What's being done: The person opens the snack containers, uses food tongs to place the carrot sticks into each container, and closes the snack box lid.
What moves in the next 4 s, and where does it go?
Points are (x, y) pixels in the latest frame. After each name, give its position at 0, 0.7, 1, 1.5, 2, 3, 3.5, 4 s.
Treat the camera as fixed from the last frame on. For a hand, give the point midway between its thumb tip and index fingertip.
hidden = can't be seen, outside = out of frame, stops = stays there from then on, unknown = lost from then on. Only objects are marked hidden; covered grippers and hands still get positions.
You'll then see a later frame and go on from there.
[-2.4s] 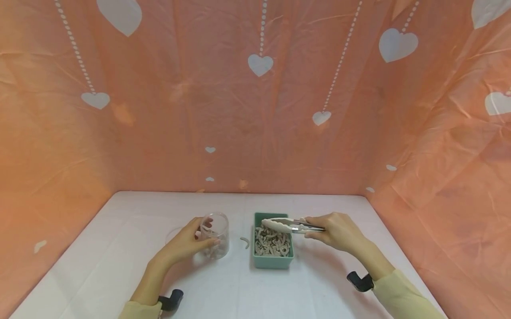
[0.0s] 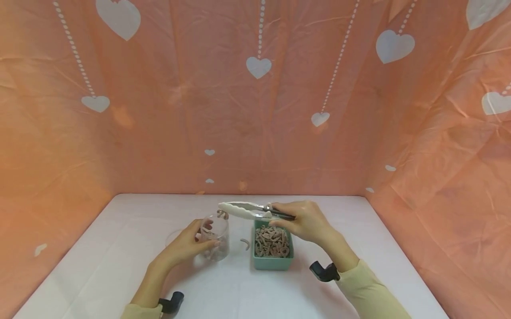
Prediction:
metal tongs with white tips: (255, 211) (241, 222) (243, 222) (272, 215) (291, 222) (289, 236) (286, 234) (287, 232)
bunch of brownish snack sticks: (223, 214) (210, 227) hidden hidden hidden hidden hidden hidden
right hand: (266, 216) (253, 226) (256, 225) (281, 220) (301, 225) (295, 235) stops

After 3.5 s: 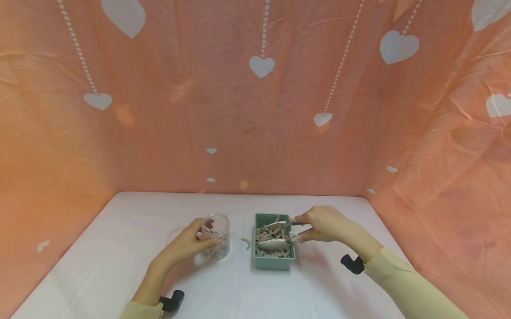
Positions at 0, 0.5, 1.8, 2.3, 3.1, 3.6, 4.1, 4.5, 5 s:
metal tongs with white tips: (287, 234) (288, 231) (293, 233) (295, 228) (292, 224) (282, 219) (261, 215) (247, 218) (242, 222)
bunch of brownish snack sticks: hidden (265, 232) (264, 229) (265, 221) (261, 214) (250, 207) (229, 207) (217, 213) (212, 217)
right hand: (294, 233) (296, 233) (303, 235) (306, 232) (303, 229) (294, 222) (274, 221) (260, 222) (254, 225)

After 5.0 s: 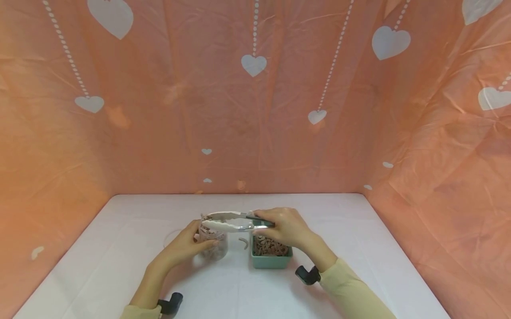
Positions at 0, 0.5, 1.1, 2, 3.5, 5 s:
metal tongs with white tips: (238, 222) (239, 222) (246, 220) (288, 218) (283, 231) (284, 229)
right hand: (250, 224) (249, 225) (258, 224) (298, 221) (290, 225) (293, 228)

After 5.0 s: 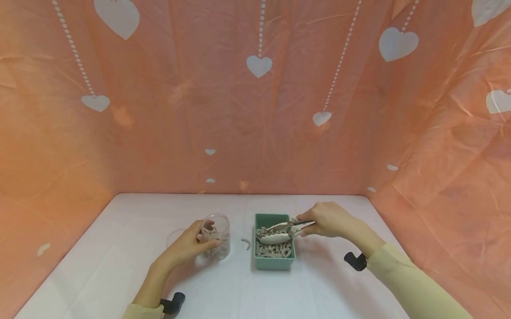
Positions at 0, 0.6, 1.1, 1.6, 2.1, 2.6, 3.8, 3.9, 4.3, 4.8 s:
metal tongs with white tips: (287, 230) (290, 229) (293, 226) (295, 222) (295, 222) (292, 217) (260, 206) (256, 206) (242, 212) (237, 220)
bunch of brownish snack sticks: (267, 232) (268, 228) (270, 222) (271, 216) (271, 215) (268, 212) (234, 200) (230, 201) (218, 208) (214, 217)
right hand: (296, 229) (299, 228) (302, 225) (304, 224) (304, 225) (302, 220) (272, 209) (267, 209) (254, 213) (248, 219)

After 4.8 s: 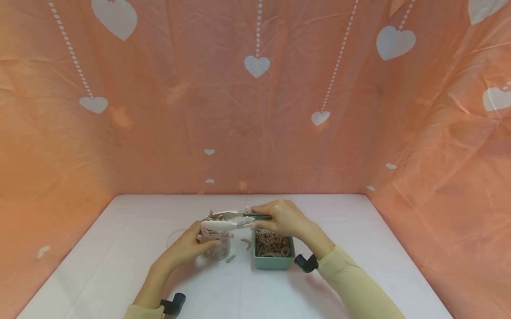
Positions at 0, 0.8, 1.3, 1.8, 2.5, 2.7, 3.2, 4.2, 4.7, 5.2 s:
metal tongs with white tips: (236, 220) (238, 219) (254, 216) (282, 220) (292, 226) (292, 230) (291, 231) (283, 231) stops
bunch of brownish snack sticks: (213, 218) (213, 229) (213, 229) hidden hidden hidden hidden hidden hidden hidden
right hand: (247, 219) (250, 219) (268, 220) (293, 224) (300, 225) (300, 227) (295, 225) (294, 227) (299, 231) (296, 231)

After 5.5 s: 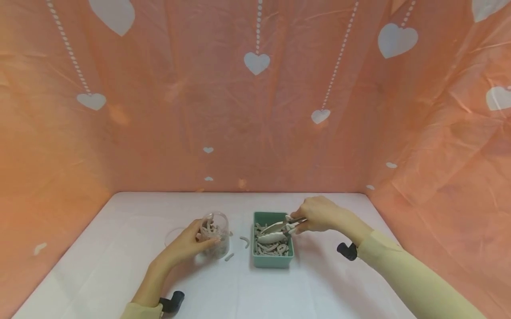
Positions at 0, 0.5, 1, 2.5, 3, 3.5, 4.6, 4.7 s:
metal tongs with white tips: (283, 229) (284, 232) (286, 231) (288, 221) (272, 215) (250, 215) (242, 218) (243, 217)
bunch of brownish snack sticks: (263, 232) (262, 232) (261, 231) (258, 213) (241, 207) (219, 210) (211, 227) (211, 227)
right hand: (295, 231) (296, 234) (298, 233) (298, 224) (284, 219) (263, 218) (253, 218) (254, 218)

